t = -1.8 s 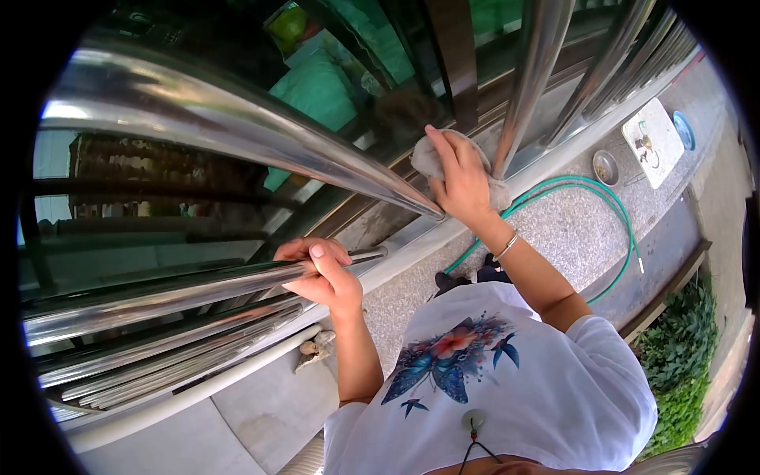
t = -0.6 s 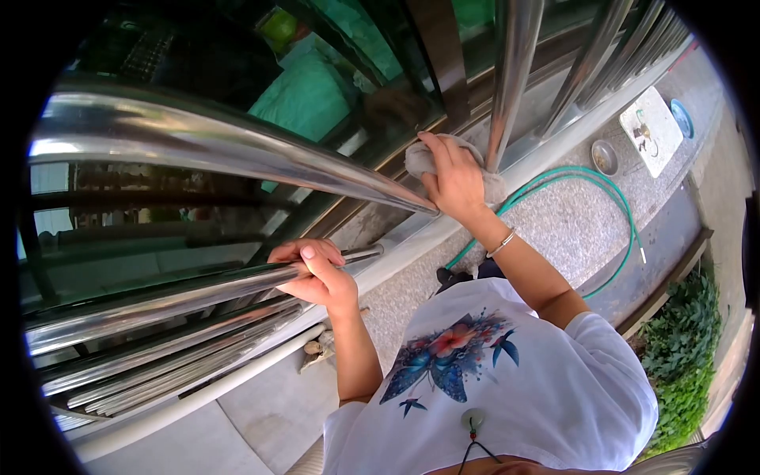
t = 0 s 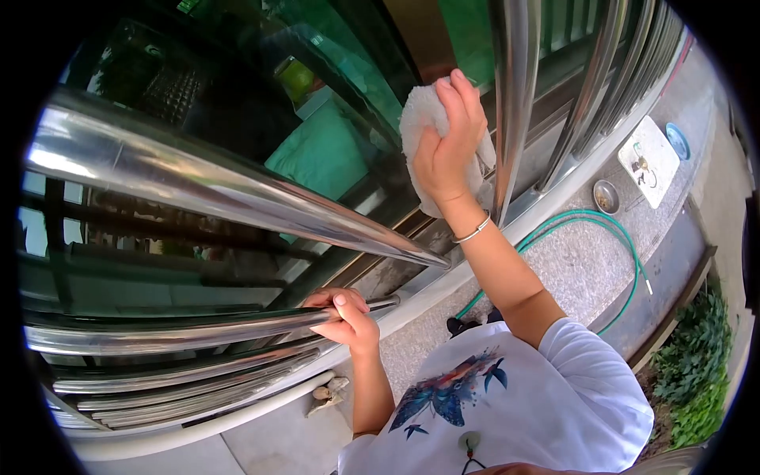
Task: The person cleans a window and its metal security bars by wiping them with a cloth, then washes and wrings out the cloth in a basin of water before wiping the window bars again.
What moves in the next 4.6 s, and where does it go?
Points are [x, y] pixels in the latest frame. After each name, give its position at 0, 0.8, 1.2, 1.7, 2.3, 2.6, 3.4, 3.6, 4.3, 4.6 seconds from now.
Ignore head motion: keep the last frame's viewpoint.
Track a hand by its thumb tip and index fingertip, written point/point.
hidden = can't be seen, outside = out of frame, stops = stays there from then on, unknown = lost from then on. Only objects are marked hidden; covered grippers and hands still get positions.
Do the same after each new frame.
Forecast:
gray cloth: [430, 133] [451, 182] [435, 244] [538, 108] [584, 245] [505, 317] [181, 429] [164, 463] [108, 425] [97, 429]
left hand: [338, 293]/[328, 294] [342, 294]/[327, 295] [342, 295]/[327, 293] [341, 295]/[329, 294] [341, 296]/[328, 296] [406, 364]/[354, 357] [167, 446]/[160, 432] outside/[150, 469] [90, 418]/[85, 410] [81, 420]/[78, 423]
right hand: [438, 130]/[443, 89] [461, 177]/[477, 145] [449, 233]/[445, 205] [477, 90]/[496, 59] [574, 242]/[579, 215] [499, 356]/[505, 282] [186, 342]/[153, 297] [165, 303]/[162, 276] [172, 301]/[189, 293] unknown

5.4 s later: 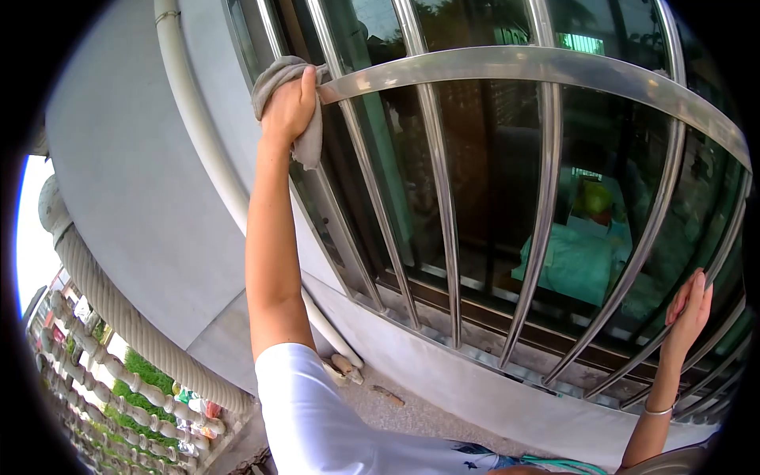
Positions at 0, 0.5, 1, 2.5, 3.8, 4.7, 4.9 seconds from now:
gray cloth: [289, 95] [306, 110] [358, 31] [427, 71] [579, 41] hidden hidden
left hand: [312, 70]/[314, 83] [342, 78]/[347, 70] [378, 39]/[377, 27] [465, 60]/[448, 33] [666, 37]/[645, 48] unknown

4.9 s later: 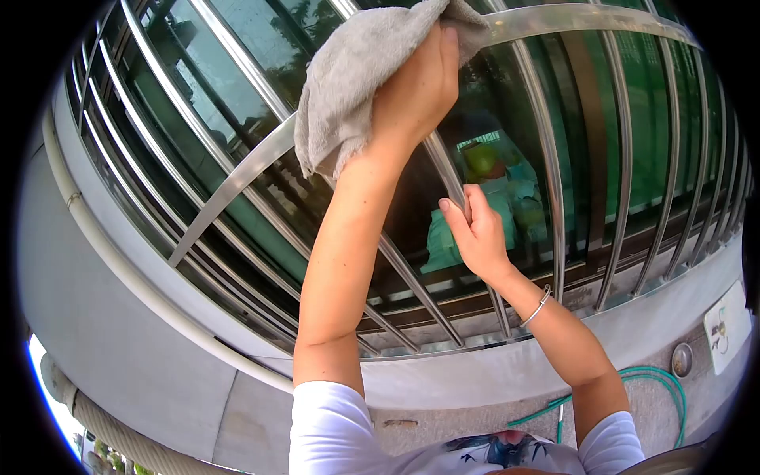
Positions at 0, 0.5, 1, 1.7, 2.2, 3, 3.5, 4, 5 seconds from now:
gray cloth: [356, 77] [466, 118] [686, 242] [570, 58] [615, 35] [667, 51] hidden hidden hidden
left hand: [454, 46]/[446, 37] [560, 97]/[552, 78] [538, 159]/[529, 127] [461, 162]/[428, 144] [462, 160]/[434, 145] [451, 168]/[436, 159] [453, 167]/[435, 158] [563, 152]/[558, 132] [646, 149]/[648, 118]
right hand: [444, 203]/[455, 200] [541, 262]/[552, 216] [692, 236]/[691, 206] [558, 32]/[539, 0] [590, 4]/outside [656, 17]/[662, 22] unknown

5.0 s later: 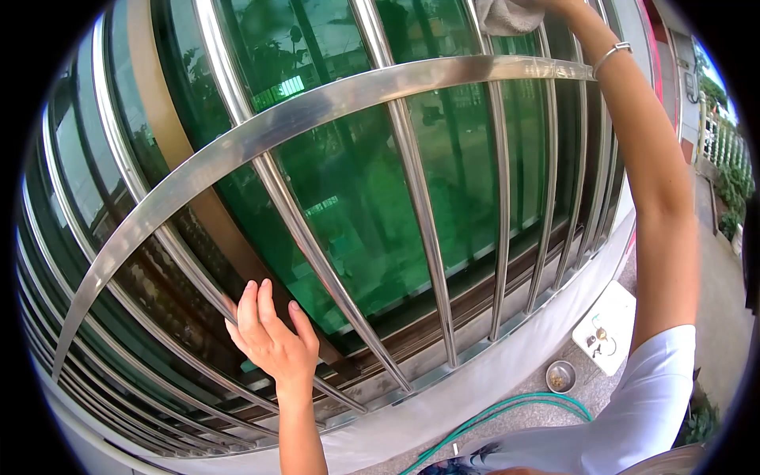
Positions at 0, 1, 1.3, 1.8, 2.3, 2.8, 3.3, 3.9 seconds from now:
gray cloth: [508, 14] [506, 28] [507, 61] [550, 79] [467, 109] [485, 96] [560, 95] [589, 104]
left hand: [289, 305]/[265, 281] [287, 311]/[274, 294] [286, 307]/[278, 295] [290, 307]/[287, 301] [291, 305]/[290, 301] [293, 310]/[292, 307] [385, 281]/[360, 260] [498, 203]/[475, 179]
right hand: outside [506, 27]/[506, 11] [497, 44]/[489, 47] [537, 59]/[532, 58] [465, 72]/[463, 43] [494, 86]/[477, 55] [563, 81]/[565, 59] [586, 79]/[577, 59]

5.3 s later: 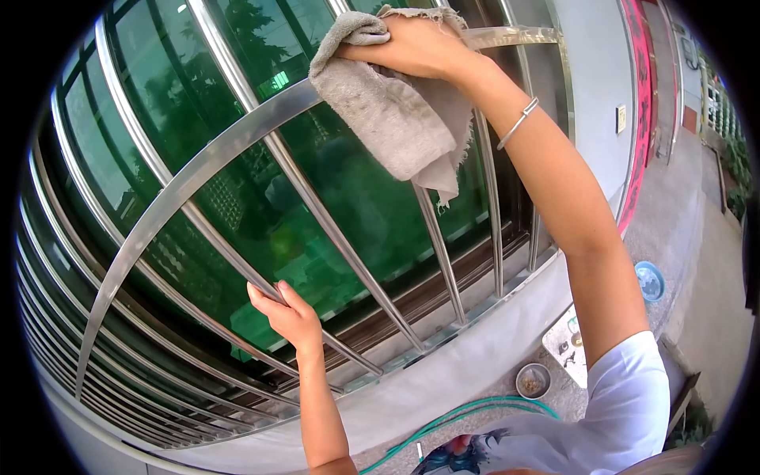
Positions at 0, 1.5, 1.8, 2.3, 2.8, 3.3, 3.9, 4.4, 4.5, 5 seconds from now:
gray cloth: [392, 104] [532, 75] [566, 105] [578, 33] [540, 55] [572, 117] [567, 168] [578, 307] [600, 316] [543, 252]
left hand: [282, 284]/[250, 278] [275, 287]/[247, 287] [274, 289]/[249, 290] [273, 289]/[245, 292] [275, 290]/[246, 297] [277, 290]/[251, 300] [277, 287]/[250, 300] [276, 286]/[250, 302] [274, 287]/[249, 304] [269, 290]/[239, 311]
right hand: [347, 61]/[371, 46] [515, 25]/[513, 15] [575, 67]/[565, 47] outside [555, 25]/[544, 10] [594, 114]/[585, 99] [570, 144]/[555, 135] [596, 288]/[594, 289] [599, 292]/[602, 292] [543, 264]/[535, 245]

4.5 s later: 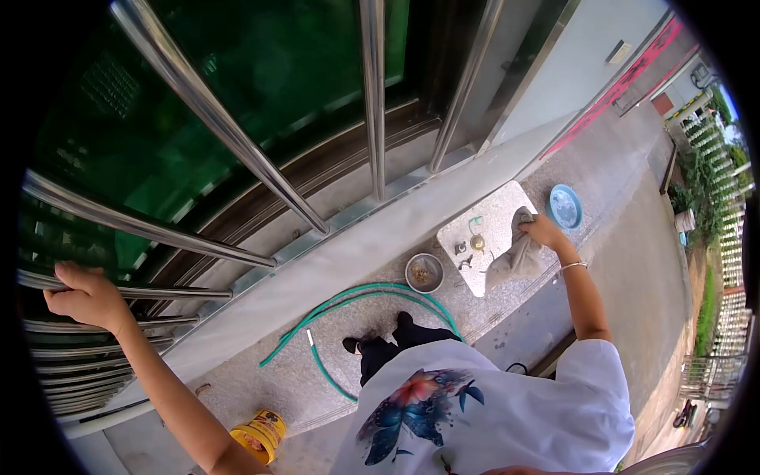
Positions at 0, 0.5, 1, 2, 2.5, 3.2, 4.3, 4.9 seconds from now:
gray cloth: [514, 252] [456, 150] [482, 239] [398, 191] [389, 215] [354, 242] [283, 252] [202, 273]
left hand: [62, 257]/[58, 278] [62, 259]/[57, 289] [62, 263]/[70, 272] [63, 262]/[58, 273] [61, 264]/[59, 270] [63, 257]/[58, 266] [65, 257]/[59, 261] [63, 263]/[56, 267]
right hand: [520, 224]/[524, 222] [454, 165]/[447, 138] [490, 203]/[486, 197] [401, 190]/[401, 169] [388, 230]/[388, 196] [364, 264]/[348, 241] [283, 267]/[267, 244] [186, 252]/[188, 221]

